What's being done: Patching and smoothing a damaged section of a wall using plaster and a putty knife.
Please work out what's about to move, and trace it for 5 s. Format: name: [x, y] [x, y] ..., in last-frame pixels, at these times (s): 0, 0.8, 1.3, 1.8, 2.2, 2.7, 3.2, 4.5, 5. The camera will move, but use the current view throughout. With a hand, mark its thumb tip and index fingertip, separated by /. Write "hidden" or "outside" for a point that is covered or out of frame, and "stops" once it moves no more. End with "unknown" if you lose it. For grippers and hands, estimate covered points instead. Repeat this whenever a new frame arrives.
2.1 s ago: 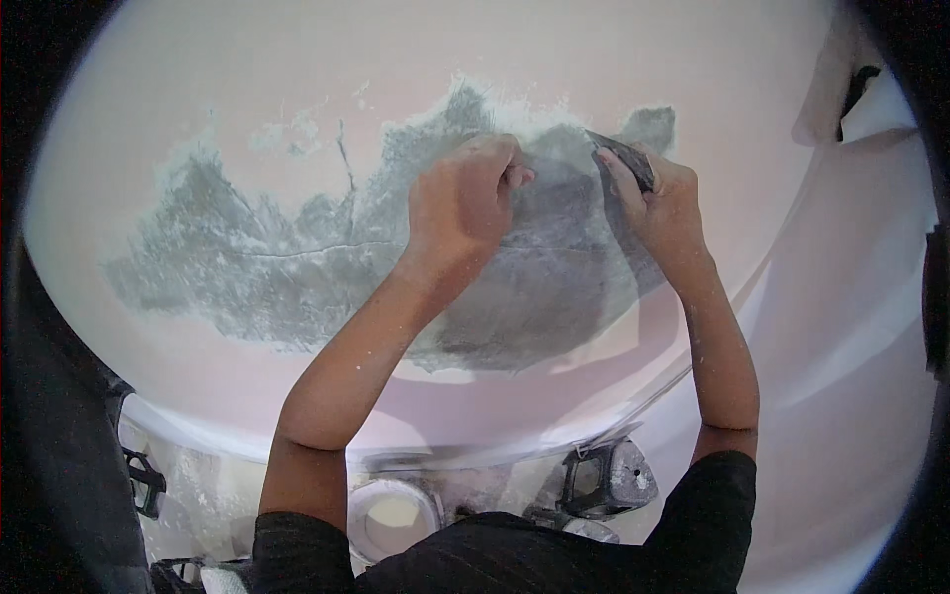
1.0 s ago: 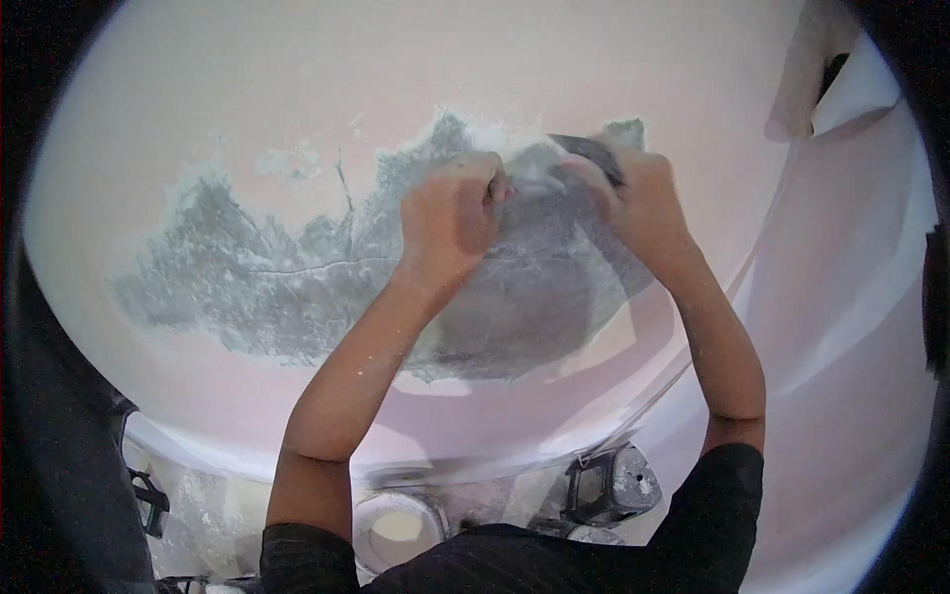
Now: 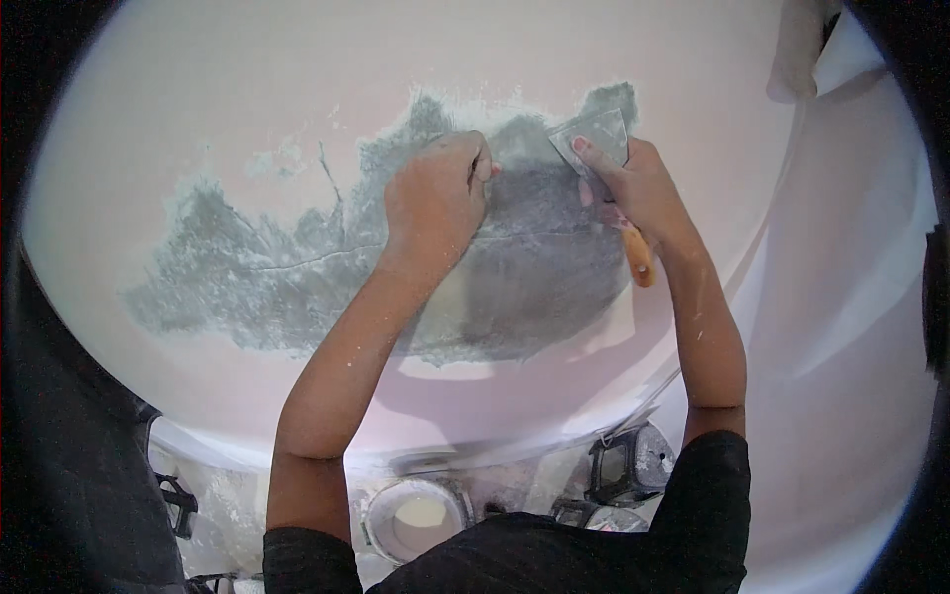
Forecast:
putty knife with orange handle: [603, 160] [615, 146] [608, 145] [604, 137] [588, 124] [549, 142] [562, 149] [551, 155] [558, 157]
left hand: [475, 165]/[475, 170] [481, 168]/[478, 172] [479, 169]/[480, 171] [477, 170]/[484, 171] [486, 173]/[493, 171] [468, 185]/[449, 182] [425, 209]/[399, 214] [455, 196]/[445, 189] [462, 197]/[442, 193]
right hand: [577, 143]/[584, 171] [573, 124]/[600, 152] [572, 128]/[598, 164] [569, 134]/[595, 164] [558, 130]/[581, 147] [518, 145]/[550, 157] [526, 149]/[538, 174] [519, 149]/[531, 186] [525, 147]/[530, 180]

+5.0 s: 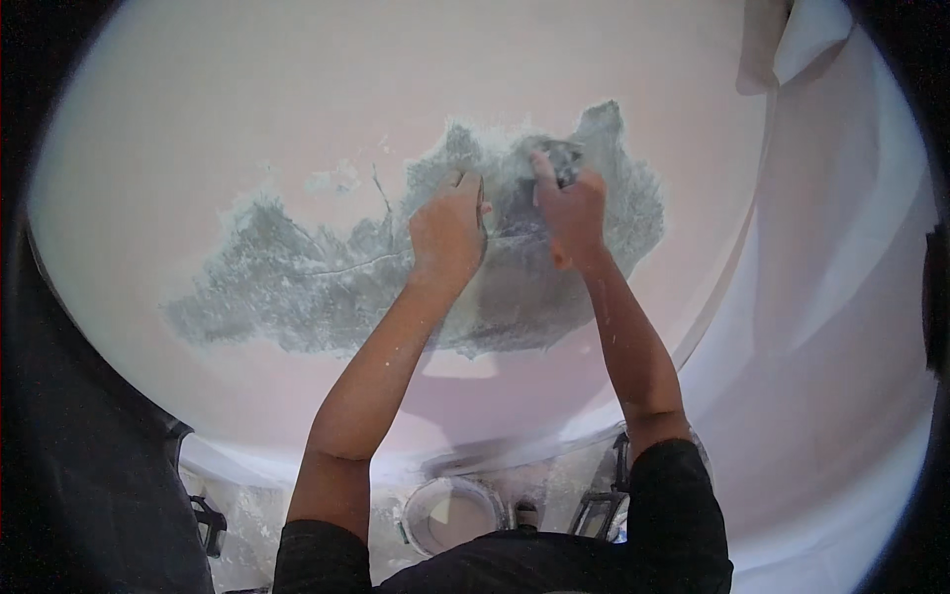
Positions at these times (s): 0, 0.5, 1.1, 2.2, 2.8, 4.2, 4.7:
putty knife with orange handle: [561, 166] [550, 168] [550, 167] [539, 165] [540, 180] [534, 177] [545, 177]
right hand: [534, 160]/[540, 187] [525, 167]/[534, 195] [525, 165]/[546, 190] [515, 174]/[532, 196] [516, 177]/[526, 190] [513, 173]/[527, 199] [518, 174]/[526, 171]

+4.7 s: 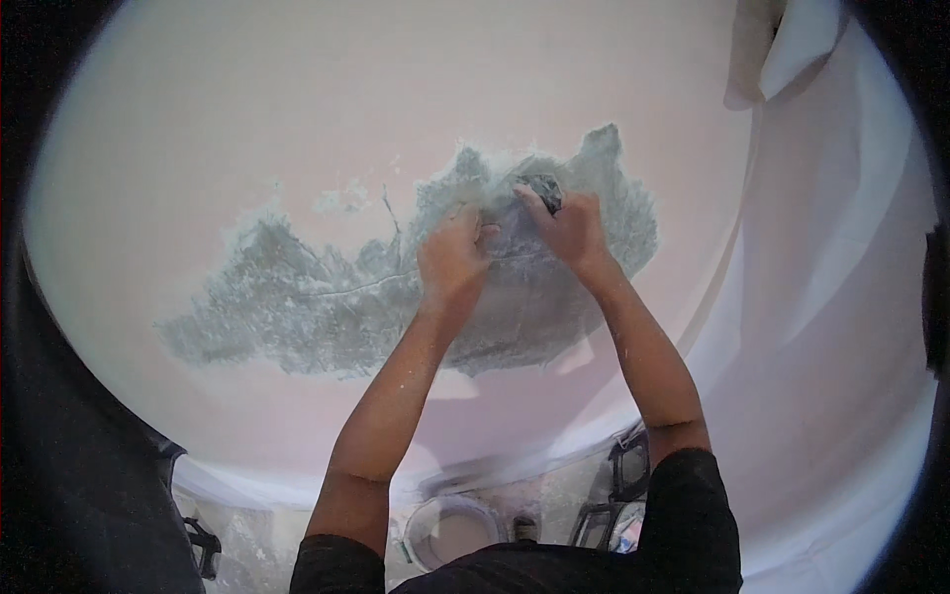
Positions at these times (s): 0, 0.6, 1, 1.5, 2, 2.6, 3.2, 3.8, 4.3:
putty knife with orange handle: [546, 195] [517, 173] [549, 185] [543, 179] [533, 176] [529, 188] [547, 195] [540, 189] [556, 316]
left hand: [492, 228]/[466, 230] [489, 227]/[465, 226] [490, 226]/[465, 229] [484, 227]/[471, 229] [491, 226]/[467, 231] [488, 226]/[466, 231] [488, 226]/[462, 233] [492, 228]/[455, 239] [521, 312]/[508, 299]
right hand: [521, 192]/[527, 189] [497, 175]/[498, 165] [521, 192]/[527, 178] [517, 177]/[527, 175] [511, 177]/[514, 171] [504, 183]/[517, 196] [520, 192]/[530, 213] [516, 188]/[526, 218] [557, 293]/[542, 317]

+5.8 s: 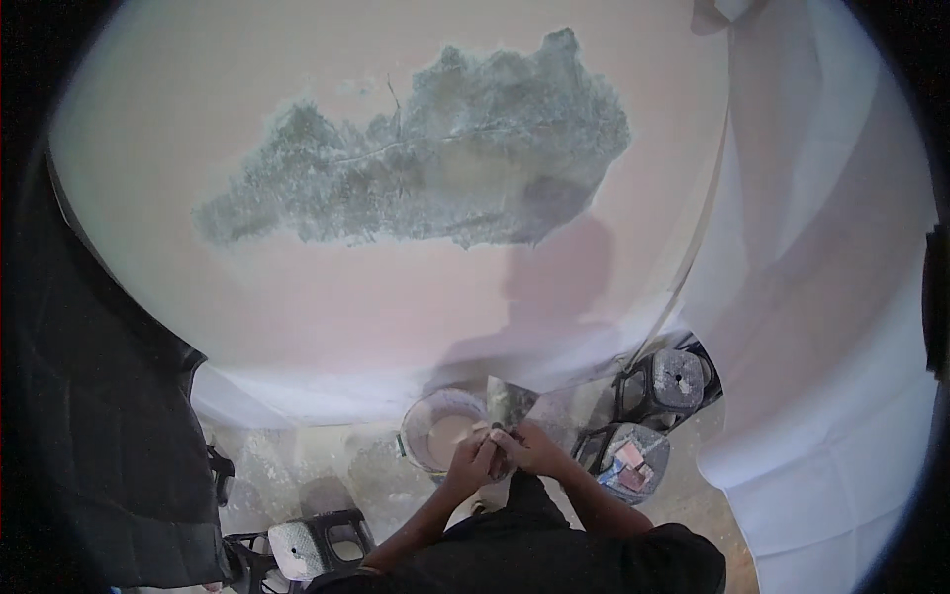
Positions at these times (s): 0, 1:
putty knife with orange handle: [508, 408] [647, 447]
left hand: [493, 439]/[497, 456] [618, 457]/[607, 480]
right hand: [495, 436]/[502, 446] [632, 476]/[633, 472]

